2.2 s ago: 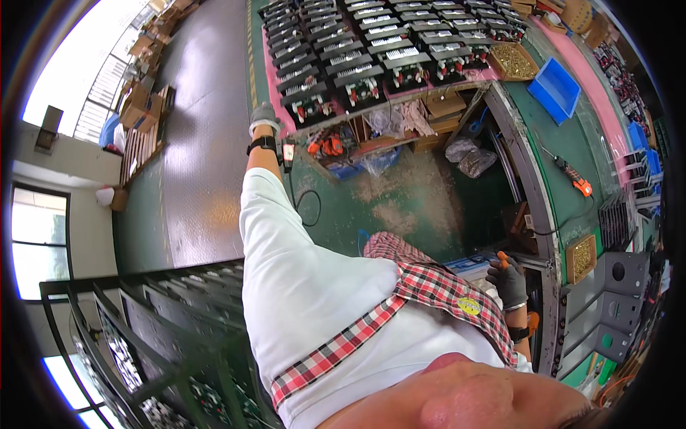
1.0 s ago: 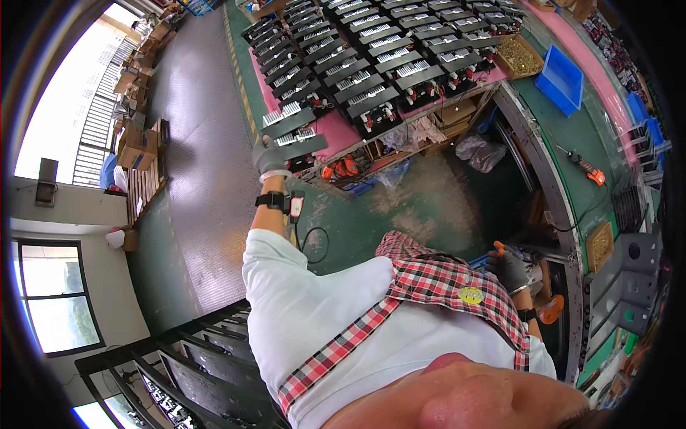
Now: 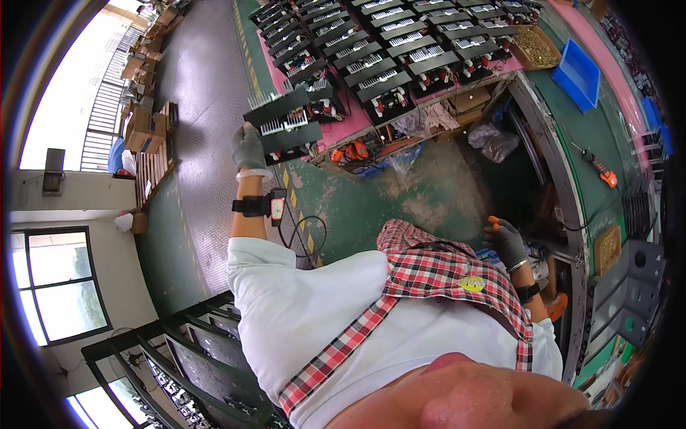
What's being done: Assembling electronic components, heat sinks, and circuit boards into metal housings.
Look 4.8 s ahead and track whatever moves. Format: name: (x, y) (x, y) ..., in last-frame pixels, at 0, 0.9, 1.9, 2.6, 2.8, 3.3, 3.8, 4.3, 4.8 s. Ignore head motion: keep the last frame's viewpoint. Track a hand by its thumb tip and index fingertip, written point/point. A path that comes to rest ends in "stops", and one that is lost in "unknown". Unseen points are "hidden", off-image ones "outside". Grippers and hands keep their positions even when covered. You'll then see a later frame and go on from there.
pair of finned heat sink assemblies with black strips: (285, 123) (286, 187) (360, 206) (514, 359) (522, 397) (542, 415) (581, 376) (587, 356) (587, 354)
left hand: (247, 124)/(252, 129) (252, 193)/(257, 193) (330, 193)/(327, 189) (536, 348)/(536, 337) (543, 391)/(545, 383) (557, 412)/(558, 407) (593, 372)/(592, 367) (602, 347)/(602, 340) (601, 347)/(602, 338)
right hand: (499, 224)/(491, 217) (328, 79)/(327, 76) (425, 131)/(424, 117) (492, 405)/(499, 400) outside/(468, 428) outside outside outside outside

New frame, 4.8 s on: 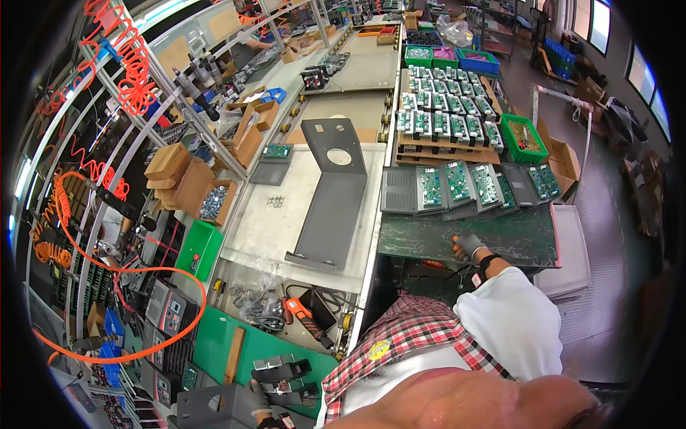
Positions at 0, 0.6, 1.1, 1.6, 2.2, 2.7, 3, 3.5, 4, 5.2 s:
grey vented panel with green circuit board: (192, 378) (192, 378) (192, 378) (192, 378) (192, 378) (192, 378) (189, 379) (197, 387) (181, 360) (251, 174)
left hand: (255, 380)/(254, 383) (253, 382)/(255, 386) (251, 382)/(253, 384) (249, 383)/(249, 384) (252, 379)/(255, 382) (220, 364)/(219, 366) (212, 352)/(210, 354) (215, 375)/(214, 378) (192, 356)/(192, 357) (267, 192)/(267, 193)
right hand: (455, 238)/(455, 250) (456, 232)/(456, 245) (455, 232)/(456, 244) (455, 230)/(457, 242) (430, 201)/(433, 208) (217, 125)/(228, 125) (316, 277)/(306, 273) (315, 226)/(318, 226) (331, 230)/(327, 230) (358, 102)/(350, 99)

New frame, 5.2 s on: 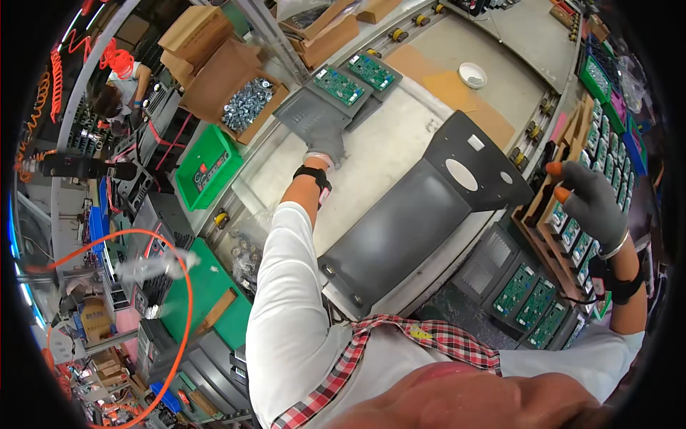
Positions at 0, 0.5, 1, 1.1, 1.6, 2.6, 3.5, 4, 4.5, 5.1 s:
pair of finned heat sink assemblies with black strips: hidden hidden hidden hidden hidden (253, 364) (235, 169) (245, 177) (248, 190) (248, 190)
grey L-shaped metal housing: (423, 209) (420, 210) (420, 209) (420, 210) (406, 226) stops
left hand: (336, 135)/(336, 133) (344, 139)/(342, 136) (343, 137)/(341, 133) (344, 135)/(342, 128) (292, 228)/(288, 211) (272, 375)/(271, 370) (255, 173)/(258, 163) (259, 191)/(256, 190) (295, 285)/(294, 270) (302, 296)/(302, 276)
right hand: (563, 196)/(556, 169) (508, 184)/(499, 158) (509, 187)/(502, 160) (510, 189)/(502, 162) (502, 249)/(488, 198) (282, 364)/(273, 329) (283, 154)/(289, 123) (286, 169)/(300, 129) (324, 211)/(319, 190) (454, 417)/(465, 385)

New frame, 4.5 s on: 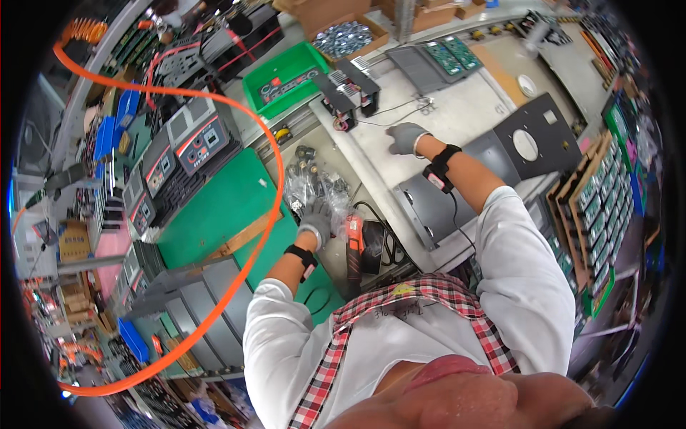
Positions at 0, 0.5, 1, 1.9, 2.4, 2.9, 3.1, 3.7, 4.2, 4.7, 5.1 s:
small circuit board on aluminium heat sink: hidden (598, 213) (598, 213) (583, 194) (507, 234) (384, 80) (378, 67) (372, 82) (372, 89) (368, 79) (369, 81)
small circuit board on aluminium heat sink: hidden (601, 230) (601, 230) (589, 221) (605, 208) (522, 150) (455, 90) (392, 55) (390, 62) (391, 54) (388, 60)
left hand: (331, 226)/(332, 210) (333, 241)/(338, 218) (395, 228)/(385, 213) (569, 190)/(565, 184) (476, 218)/(470, 209) (360, 66)/(376, 61) (361, 51)/(371, 49) (359, 64)/(362, 64) (356, 68)/(359, 67) (392, 103)/(394, 91) (388, 109)/(387, 102)
right hand: (393, 149)/(388, 130) (547, 330)/(559, 289) (592, 295)/(600, 278) (589, 212)/(584, 201) (609, 209)/(610, 203) (522, 158)/(526, 141) (457, 95)/(467, 86) (387, 51)/(393, 43) (386, 57)/(393, 52) (390, 50)/(397, 43) (386, 56)/(392, 49)

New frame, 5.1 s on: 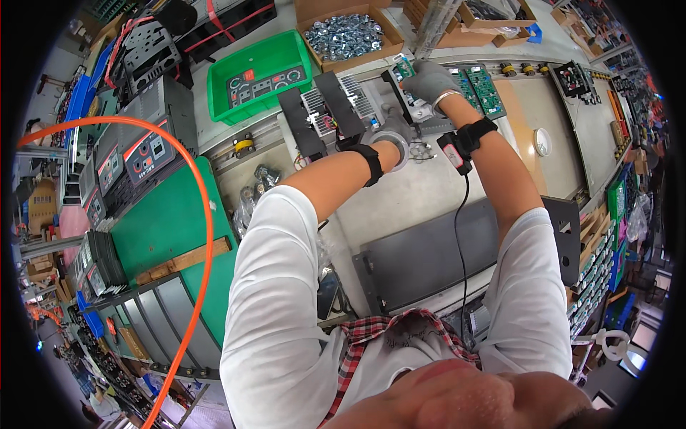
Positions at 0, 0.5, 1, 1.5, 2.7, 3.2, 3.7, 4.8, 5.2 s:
small circuit board on aluminium heat sink: (377, 105) (371, 105) (364, 110) (447, 99) stops
small circuit board on aluminium heat sink: (408, 90) (402, 97) (387, 97) (376, 109) (466, 102) stops
grey L-shaped metal housing: (182, 313) (182, 313) (182, 313) (182, 313) (182, 313) (182, 313) (182, 313) (211, 355) (411, 369)
left hand: (390, 145)/(391, 134) (375, 146)/(386, 139) (392, 157)/(397, 151) (355, 221)/(363, 198) (333, 324)/(333, 310) (353, 307)/(352, 299) (397, 282)/(390, 279) (226, 391)/(220, 384) (289, 369)/(286, 365)
right hand: (407, 83)/(416, 73) (400, 93)/(409, 84) (390, 93)/(395, 90) (385, 103)/(389, 98) (396, 399)/(391, 379) (469, 407)/(476, 397) (480, 400)/(487, 387) (351, 405)/(346, 391) (403, 407)/(397, 393)

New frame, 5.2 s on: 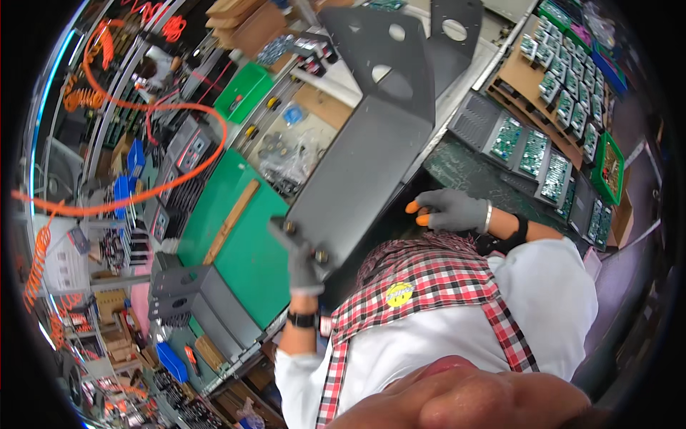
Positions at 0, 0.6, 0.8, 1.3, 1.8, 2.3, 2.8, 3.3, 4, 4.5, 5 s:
pair of finned heat sink assemblies with black strips: (314, 58) (314, 58) (314, 58) (314, 51) (338, 28) (365, 7) outside outside hidden hidden hidden
grey vented panel with green circuit board: (368, 15) (368, 15) (368, 15) (369, 10) outside outside outside outside hidden hidden hidden
small circuit board on aluminium heat sink: (335, 38) (335, 38) (335, 38) (338, 34) (360, 15) outside outside outside hidden hidden hidden
small circuit board on aluminium heat sink: (344, 31) (344, 31) (344, 31) (346, 27) (367, 9) outside outside outside hidden hidden hidden
grey L-shaped metal housing: (370, 139) (436, 53) (434, 50) (433, 48) (449, 25) (468, 12) outside outside outside hidden hidden
white conveyor pallet tray: (472, 59) (472, 59) (472, 59) (407, 28) (420, 21) (439, 15) (455, 5) outside hidden hidden hidden
left hand: (316, 250)/(314, 249) (377, 108)/(379, 112) (370, 106)/(376, 111) (373, 109)/(391, 116) (411, 95)/(418, 103) (438, 90)/(437, 86) (459, 64)/(459, 57) (460, 26)/(460, 28) (540, 11)/(543, 13) (594, 315)/(595, 321) (474, 360)/(474, 362)
right hand: (429, 222)/(415, 212) (535, 203)/(530, 193) (527, 192)/(522, 181) (515, 175)/(512, 167) (523, 181)/(521, 176) (531, 185)/(529, 181) (533, 180)/(531, 180) (534, 185)/(534, 185) (518, 250)/(527, 243) (430, 394)/(441, 391) (388, 414)/(393, 414)

